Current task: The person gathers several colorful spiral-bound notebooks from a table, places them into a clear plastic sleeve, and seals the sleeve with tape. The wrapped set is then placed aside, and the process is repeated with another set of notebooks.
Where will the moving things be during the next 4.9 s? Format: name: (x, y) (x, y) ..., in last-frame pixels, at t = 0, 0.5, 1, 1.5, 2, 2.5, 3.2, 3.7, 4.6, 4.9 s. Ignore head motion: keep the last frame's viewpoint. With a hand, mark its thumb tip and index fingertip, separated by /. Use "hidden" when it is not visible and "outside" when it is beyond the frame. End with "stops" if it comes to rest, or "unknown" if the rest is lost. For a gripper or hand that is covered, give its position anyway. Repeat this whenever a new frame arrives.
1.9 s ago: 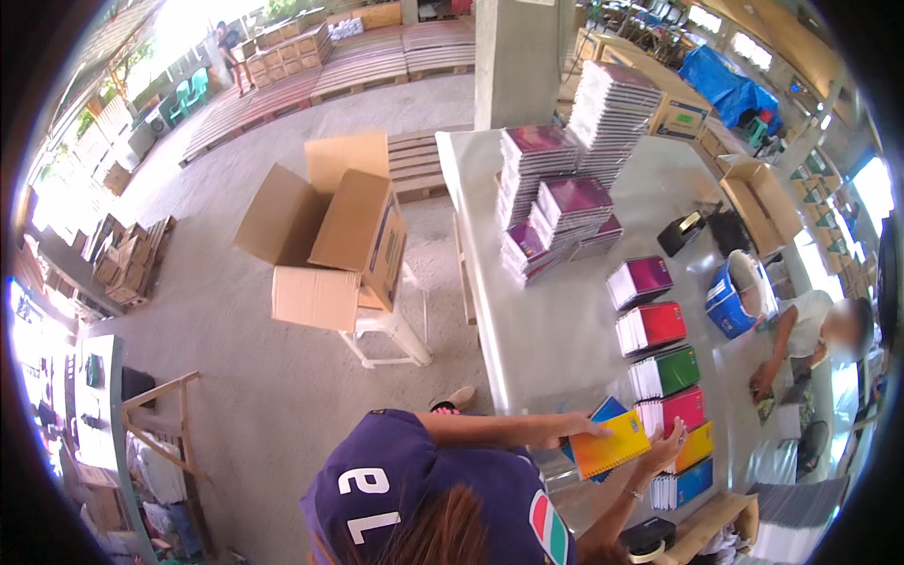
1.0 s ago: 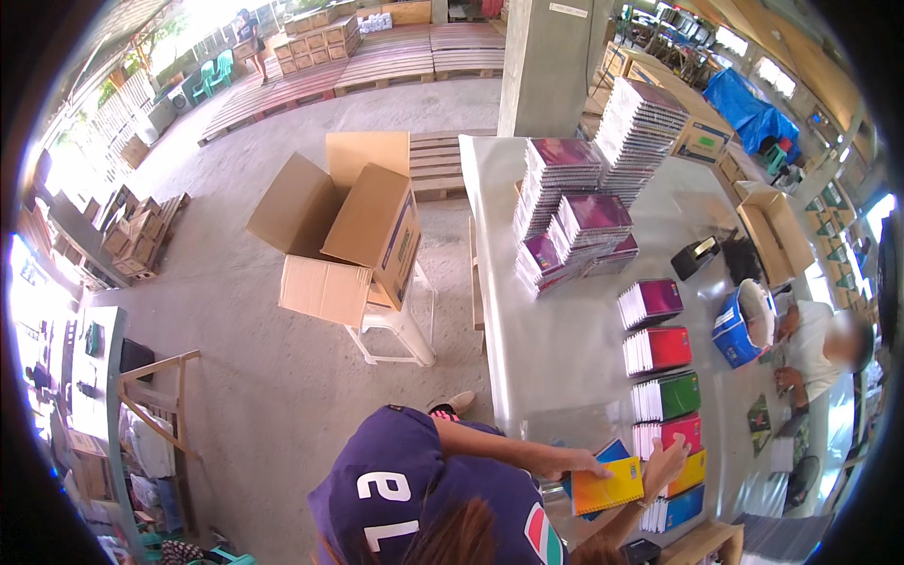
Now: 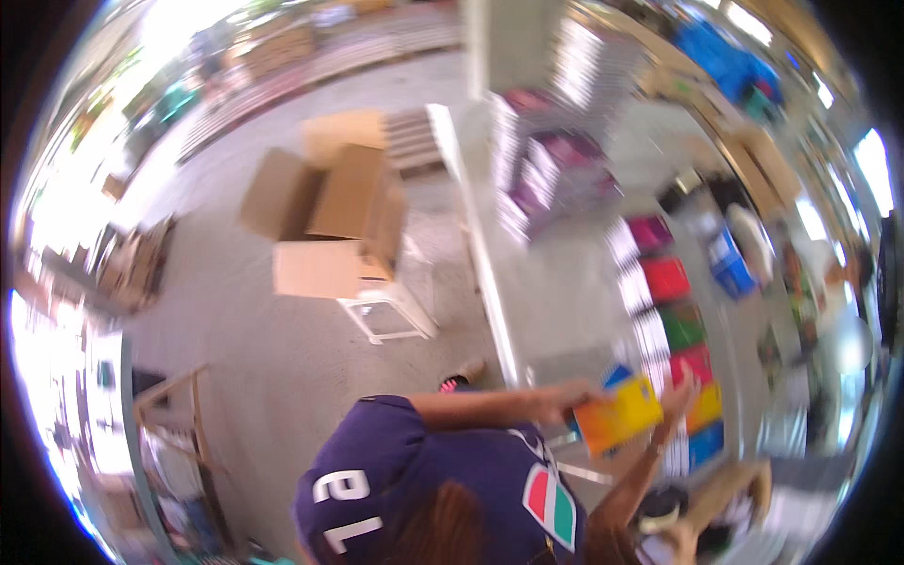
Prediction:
bunch of colorful spiral notebooks: (616, 412) (608, 415) (621, 404) (636, 375) (611, 359) (603, 364) (613, 378) (605, 342) (583, 309) (583, 310)
pink spiral notebook: (691, 366) (691, 366) (691, 366) (691, 366) (691, 366) (691, 366) (685, 381) (603, 337) hidden hidden
green spiral notebook: (681, 325) (681, 325) (681, 325) (681, 325) (681, 325) (681, 325) (681, 325) (681, 325) (579, 308) (580, 309)
red spiral notebook: (665, 280) (665, 280) (665, 280) (665, 280) (665, 280) (665, 280) (665, 280) (665, 280) (665, 280) (655, 256)
left hand: (614, 394)/(618, 407) (587, 410)/(616, 399) (606, 398)/(624, 381) (619, 372)/(628, 358) (604, 343)/(605, 343) (596, 346)/(601, 355) (624, 333)/(630, 365) (608, 335)/(610, 342) (584, 286)/(588, 304) (572, 266)/(588, 303)
right hand: (669, 373)/(683, 362) (605, 411)/(624, 392) (615, 410)/(629, 393) (659, 403)/(660, 397) (630, 400)/(632, 392) (660, 376)/(682, 365) (702, 390)/(711, 375) (660, 339)/(670, 321) (641, 290)/(648, 275) (678, 279)/(680, 267)

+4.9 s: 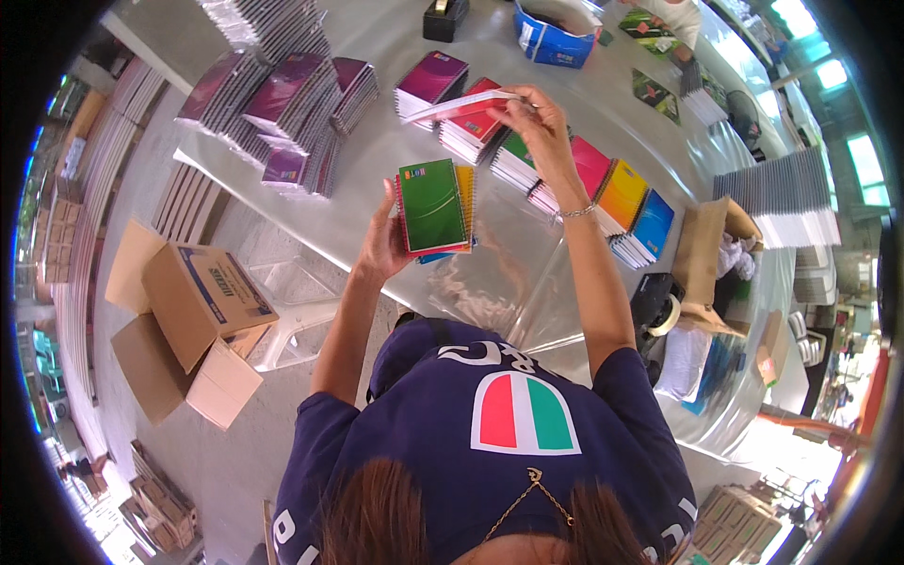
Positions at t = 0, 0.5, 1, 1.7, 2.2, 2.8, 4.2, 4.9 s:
bunch of colorful spiral notebooks: (434, 208) (457, 251) (486, 231) (475, 226) (456, 207) (424, 199) (436, 227) (471, 276)
green spiral notebook: (432, 205) (464, 206) (506, 195) hidden hidden hidden hidden hidden
red spiral notebook: (459, 105) (446, 259) (479, 232) (468, 182) hidden hidden hidden hidden
pink spiral notebook: (589, 165) (589, 165) (581, 162) (476, 234) (453, 260) (443, 238) (440, 276) hidden
green spiral notebook: (518, 148) (518, 148) (518, 148) (518, 148) (452, 200) (417, 195) (402, 186) hidden
red spiral notebook: (479, 119) (479, 119) (479, 119) (479, 119) (479, 119) (479, 114) (429, 228) hidden
purple spiral notebook: (432, 76) (432, 76) (432, 76) (432, 76) (432, 76) (432, 76) (466, 153) (471, 280)
left hand: (385, 181)/(435, 195) (442, 232)/(457, 237) (469, 204)/(487, 215) (473, 207)/(479, 207) (441, 191)/(464, 193) (407, 185)/(429, 187) (379, 195)/(435, 190) (456, 278)/(458, 245)
right hand: (504, 107)/(497, 93) (521, 181)/(509, 164) (592, 194)/(590, 178) (523, 160)/(525, 134) (484, 243)/(466, 236) (491, 129)/(479, 116) (497, 115)/(499, 128) (516, 261)/(509, 233)

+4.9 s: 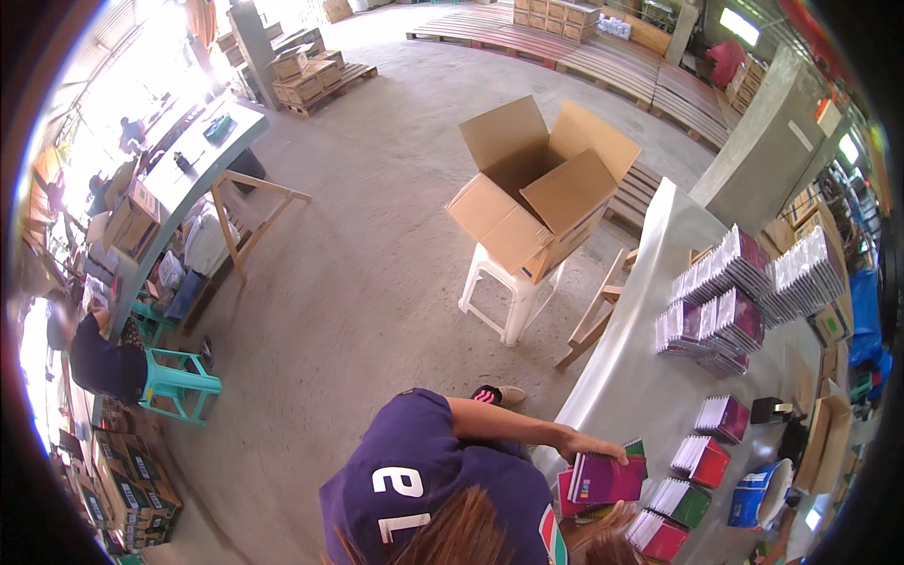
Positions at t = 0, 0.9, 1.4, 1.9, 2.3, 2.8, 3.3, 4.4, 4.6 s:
bunch of colorful spiral notebooks: (605, 477) (608, 523) (588, 520) (589, 520) (587, 523) (589, 511) (585, 525) stops
left hand: (609, 467)/(626, 464) (584, 532)/(637, 517) (569, 514)/(614, 513) (570, 500)/(620, 500) (570, 503)/(609, 506) (562, 501)/(601, 504) (564, 506)/(598, 511) (594, 519)/(603, 507) (592, 516)/(595, 507)
right hand: (604, 508)/(628, 500) (598, 509)/(628, 497) (560, 529)/(583, 540) (557, 516)/(588, 536) (552, 517)/(578, 536) (658, 550)/(680, 555) (562, 536)/(590, 550) (573, 533)/(577, 534) (574, 528)/(570, 530)

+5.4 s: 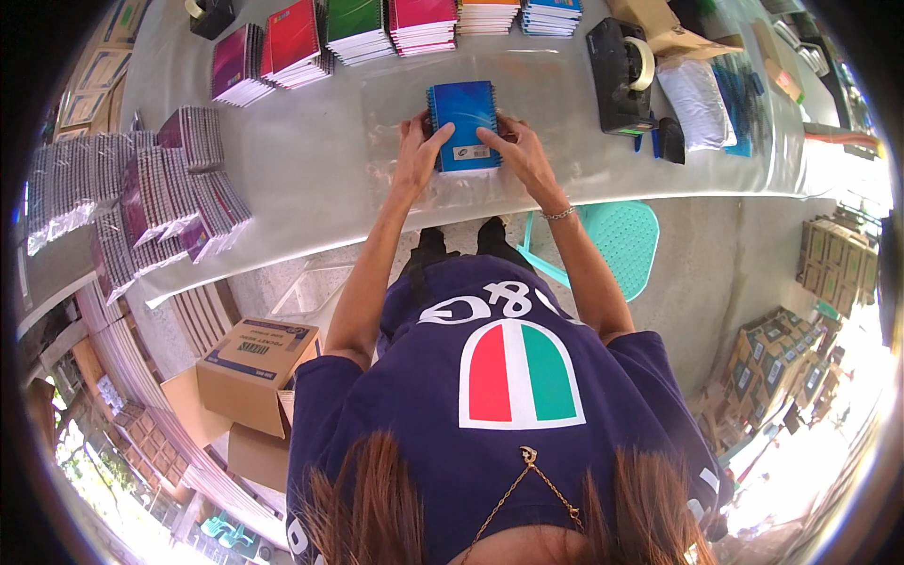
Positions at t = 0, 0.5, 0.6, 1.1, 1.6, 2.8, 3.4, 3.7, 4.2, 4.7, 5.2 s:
left hand: (451, 125)/(427, 111) (405, 148)/(378, 126) (404, 150)/(385, 128) (393, 163)/(387, 162) (405, 170)/(401, 144) (408, 159)/(384, 137) (399, 180)/(374, 170) (437, 191)/(465, 204) (403, 177)/(397, 177) (434, 175)/(429, 144) (449, 176)/(435, 142)
right hand: (479, 133)/(490, 119) (524, 147)/(539, 126) (522, 148)/(536, 125) (548, 165)/(559, 159) (560, 170)/(567, 144) (546, 149)/(569, 131) (553, 175)/(563, 155) (569, 168)/(571, 158) (559, 176)/(565, 161) (522, 169)/(518, 150) (501, 172)/(510, 148)

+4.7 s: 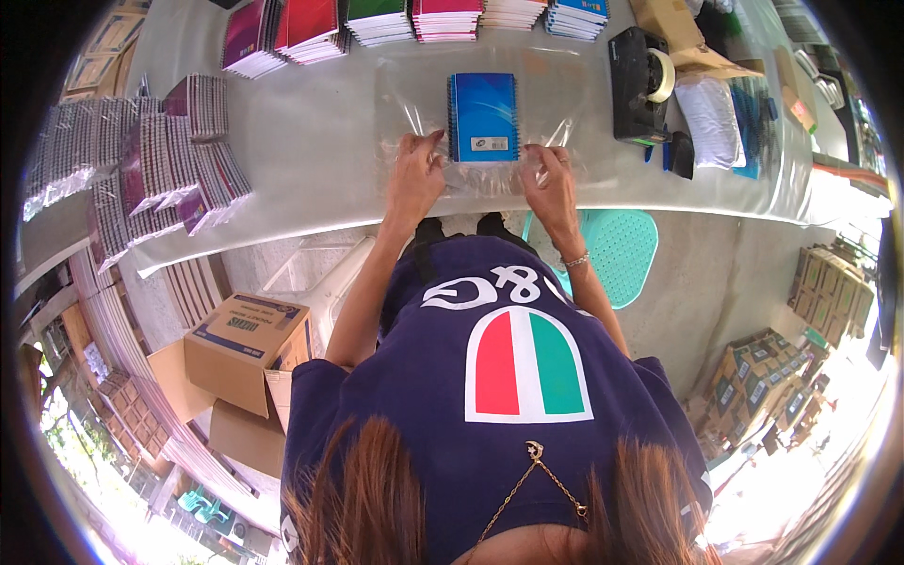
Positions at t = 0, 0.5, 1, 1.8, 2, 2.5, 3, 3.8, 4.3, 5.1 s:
left hand: (441, 164)/(440, 133) (456, 167)/(446, 131) (452, 164)/(443, 129) (400, 173)/(392, 152) (407, 158)/(376, 131) (434, 96)/(448, 71) (446, 96)/(455, 75) (406, 82)/(410, 76) (424, 90)/(398, 80) (442, 89)/(435, 88)
right hand: (530, 167)/(529, 147) (509, 168)/(521, 144) (523, 160)/(532, 146) (581, 176)/(580, 165) (573, 162)/(584, 148) (542, 109)/(531, 79) (533, 100)/(518, 74) (577, 93)/(573, 84) (565, 88)/(575, 92) (548, 104)/(547, 108)

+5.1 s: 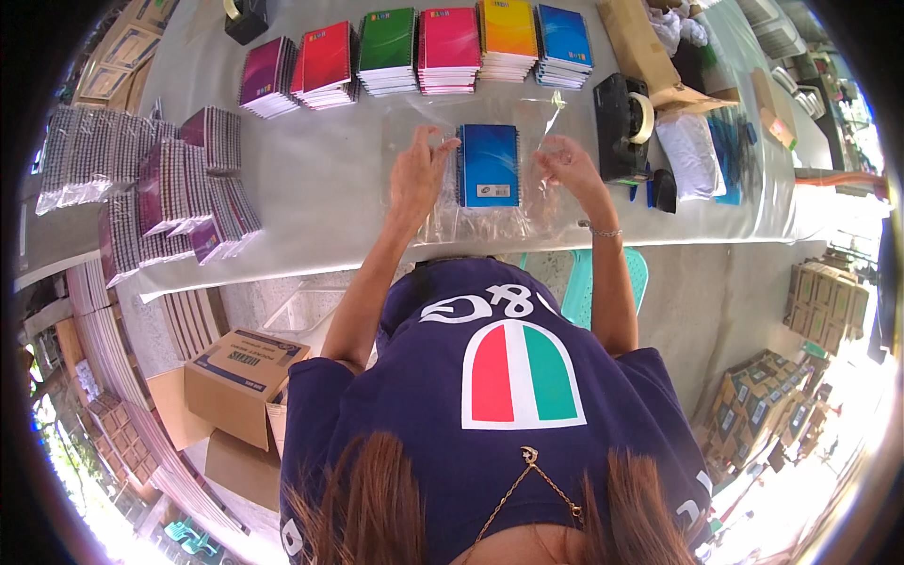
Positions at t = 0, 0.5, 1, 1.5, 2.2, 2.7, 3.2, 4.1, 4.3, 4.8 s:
left hand: (444, 139)/(437, 138) (451, 137)/(441, 143) (480, 147)/(470, 157) (478, 156)/(472, 159) (485, 194)/(487, 141) (496, 199)/(494, 140) (493, 201)/(494, 144) (480, 182)/(477, 153) (476, 180)/(474, 153) (473, 179)/(469, 152)
right hand: (540, 152)/(540, 155) (531, 155)/(531, 161) (500, 160)/(506, 160) (495, 163)/(503, 163) (502, 158)/(505, 156) (501, 156)/(506, 157) (502, 153)/(502, 157) (482, 189)/(483, 140) (484, 186)/(486, 141) (641, 164)/(638, 168)

